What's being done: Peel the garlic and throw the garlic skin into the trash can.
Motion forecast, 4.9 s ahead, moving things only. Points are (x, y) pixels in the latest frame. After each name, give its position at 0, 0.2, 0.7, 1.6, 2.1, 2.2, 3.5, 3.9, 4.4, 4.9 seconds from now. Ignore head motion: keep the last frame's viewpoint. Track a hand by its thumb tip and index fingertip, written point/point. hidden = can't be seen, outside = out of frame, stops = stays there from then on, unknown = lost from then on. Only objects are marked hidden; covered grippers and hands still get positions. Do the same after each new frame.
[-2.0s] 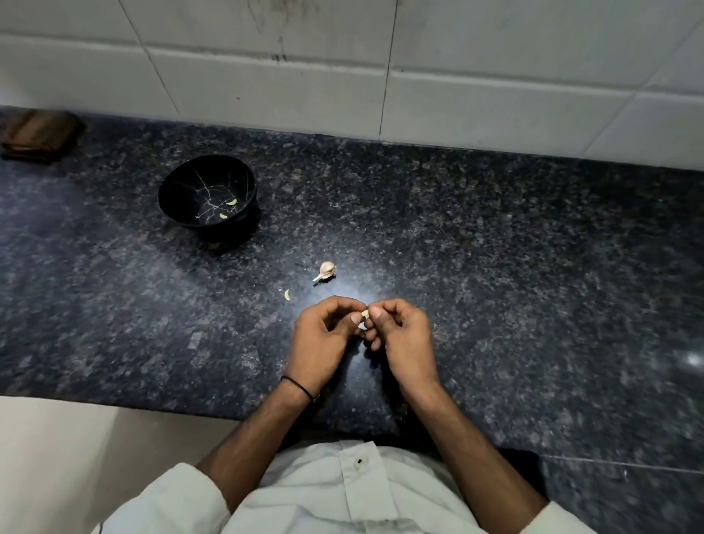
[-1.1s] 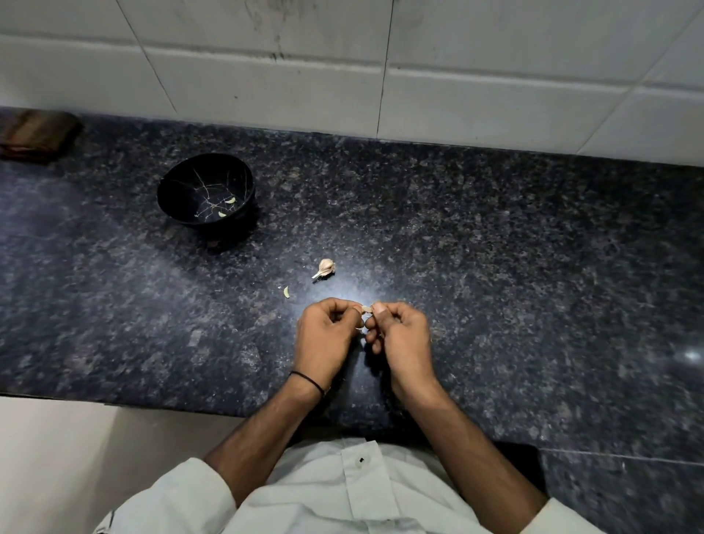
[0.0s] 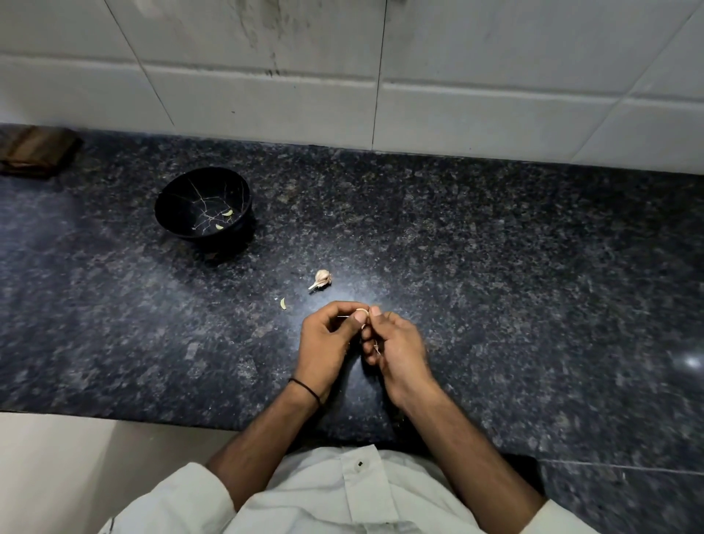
garlic clove: (364, 313) (361, 309) (358, 310) (362, 327) (364, 333) (364, 333) (354, 312) (361, 310) (366, 298) (369, 298)
left hand: (361, 318)/(367, 315) (355, 311)/(358, 310) (361, 318)/(362, 313) (356, 327)/(361, 332) (357, 333)/(361, 348) (355, 330)/(359, 349) (345, 314)/(352, 313) (354, 307)/(357, 309) (364, 298)/(368, 295) (365, 295)/(368, 294)
right hand: (370, 309)/(366, 325) (372, 319)/(368, 314) (365, 310)/(358, 304) (367, 324)/(364, 327) (368, 326)/(368, 343) (367, 323)/(370, 348) (362, 315)/(357, 311) (366, 309)/(357, 315) (373, 304)/(364, 307) (376, 301)/(368, 299)

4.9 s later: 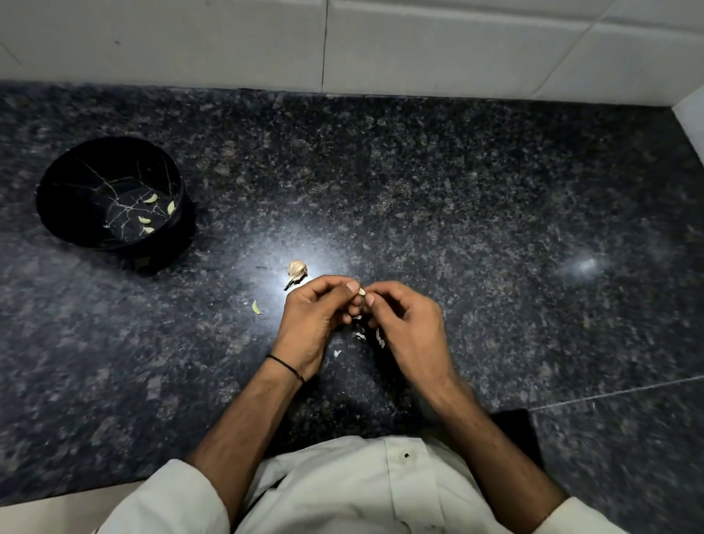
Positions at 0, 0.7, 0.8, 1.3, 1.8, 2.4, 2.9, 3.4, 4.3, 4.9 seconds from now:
left hand: (356, 288)/(359, 287) (360, 289)/(363, 287) (361, 290)/(364, 284) (360, 289)/(365, 283) (357, 292)/(365, 282) (357, 292)/(360, 279) (361, 296)/(362, 293) (349, 294)/(356, 305) (356, 296)/(357, 300) (357, 294)/(360, 295)
right hand: (372, 296)/(362, 294) (374, 293)/(367, 296) (374, 294)/(367, 295) (375, 291)/(367, 294) (379, 292)/(376, 301) (363, 295)/(364, 286) (369, 284)/(367, 295) (370, 297)/(365, 292) stops

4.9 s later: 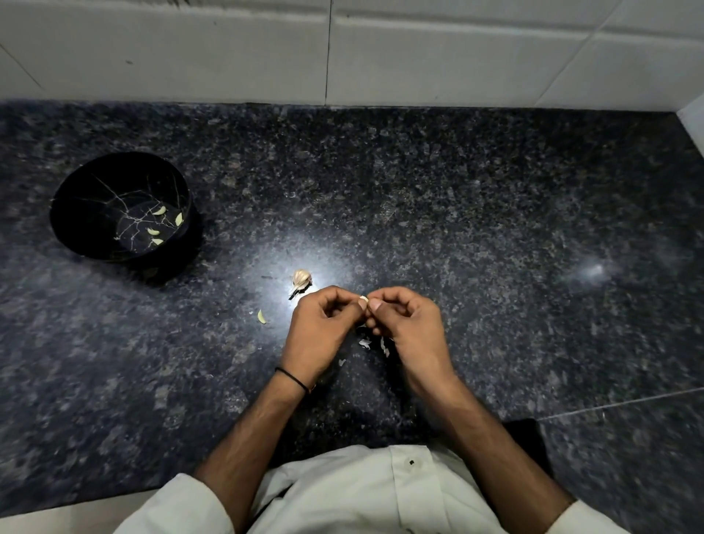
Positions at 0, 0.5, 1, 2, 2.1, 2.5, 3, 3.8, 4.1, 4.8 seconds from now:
garlic clove: (364, 299) (364, 301) (365, 303) (356, 306) (356, 308) (357, 309) (358, 311) (356, 299) (360, 301) (342, 306)
left hand: (361, 303)/(364, 304) (358, 303)/(360, 310) (355, 303)/(364, 296) (348, 301)/(353, 298) (350, 302)/(355, 299) (351, 302)/(356, 300) (353, 304)/(358, 302) (347, 294)/(354, 295) (352, 295)/(357, 294) (337, 292)/(336, 305)
right hand: (371, 304)/(367, 300) (369, 307)/(365, 300) (373, 307)/(370, 296) (364, 304)/(357, 308) (365, 304)/(356, 310) (365, 305)/(357, 311) (365, 305)/(358, 313) (364, 301)/(357, 306) (367, 302)/(361, 310) (381, 297)/(388, 323)

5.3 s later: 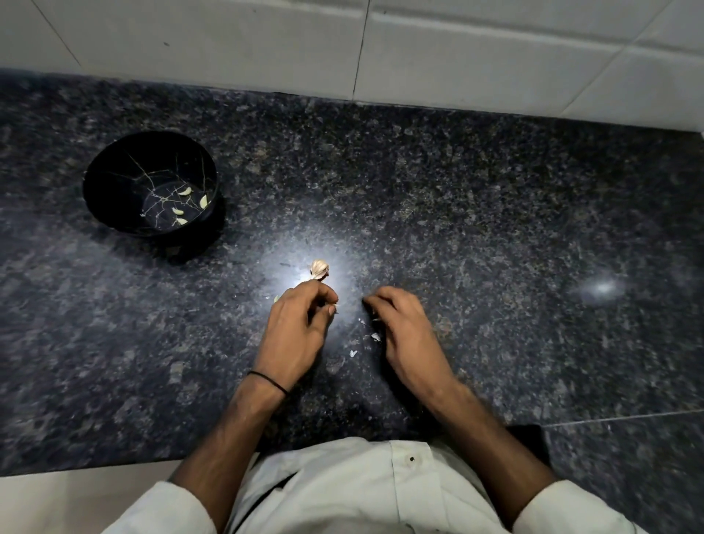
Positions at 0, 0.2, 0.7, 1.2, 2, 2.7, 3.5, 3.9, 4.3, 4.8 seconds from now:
bits of garlic skin: (376, 335) (374, 335) (367, 335) (382, 336) (405, 337) (454, 371) (441, 390) (438, 408) (463, 429) outside
left hand: (330, 307)/(334, 302) (312, 314)/(322, 310) (320, 340)/(330, 335) (325, 358)/(329, 345) (327, 365)/(330, 356) (398, 347)/(398, 344) (388, 323)/(387, 333) (395, 326)/(388, 334) (388, 343)/(387, 358) outside
right hand: (387, 324)/(370, 297) (395, 347)/(373, 326) (387, 345)/(374, 317) (348, 343)/(355, 324) (401, 329)/(401, 320) (452, 369)/(456, 359) (441, 392)/(448, 382) (436, 412)/(444, 402) (464, 436)/(474, 428) outside

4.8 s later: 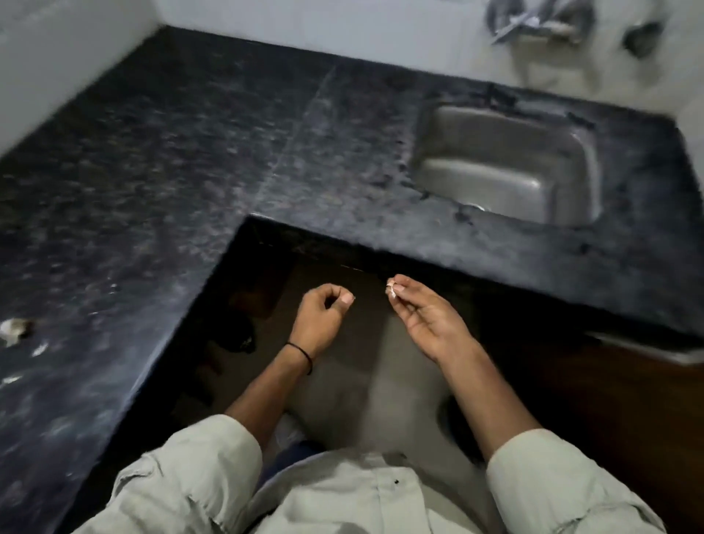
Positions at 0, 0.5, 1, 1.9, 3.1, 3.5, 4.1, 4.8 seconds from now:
bits of garlic skin: (391, 288) (559, 428) (504, 428) (501, 417) hidden hidden hidden hidden
left hand: (349, 296)/(351, 301) (521, 399)/(523, 403) (495, 422)/(498, 425) (483, 416)/(491, 417) (380, 325)/(391, 319) (142, 282)/(151, 268) (43, 379)/(32, 374) (17, 384)/(17, 373)
right hand: (393, 291)/(395, 280) (565, 434)/(572, 425) (507, 441)/(507, 434) (503, 451)/(502, 435) (416, 328)/(411, 317) (193, 249)/(181, 247) (87, 288)/(75, 291) (77, 288)/(63, 294)

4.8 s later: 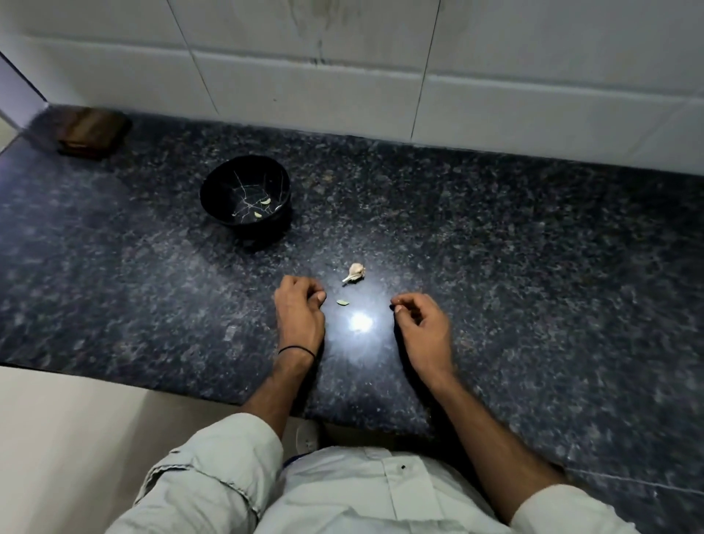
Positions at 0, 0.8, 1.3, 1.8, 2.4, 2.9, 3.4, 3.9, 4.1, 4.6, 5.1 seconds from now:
small garlic bulb with stem: (355, 272) (355, 272) (355, 272) (355, 272) (355, 272) (356, 269) (373, 283) (389, 287) (390, 284) (389, 279) (376, 278)
garlic clove: (342, 302) (342, 302) (322, 274) (300, 244) hidden hidden hidden hidden hidden hidden hidden
left hand: (312, 299)/(320, 296) (327, 293)/(333, 295) (341, 299)/(346, 299) (291, 249)/(302, 243) (251, 208)/(267, 198) (317, 278)/(335, 267) (365, 280)/(372, 274) (383, 289)/(389, 279) (382, 286)/(389, 274) (381, 281)/(387, 267) (371, 276)/(378, 265)
right hand: (401, 308)/(392, 303) (400, 307)/(392, 304) (400, 308)/(391, 304) (398, 298)/(391, 294) (384, 286)/(378, 285) (345, 271)/(354, 267) (366, 293)/(370, 281) (390, 294)/(392, 287) (394, 288)/(392, 285) (404, 276)/(393, 279) (428, 274)/(420, 281)

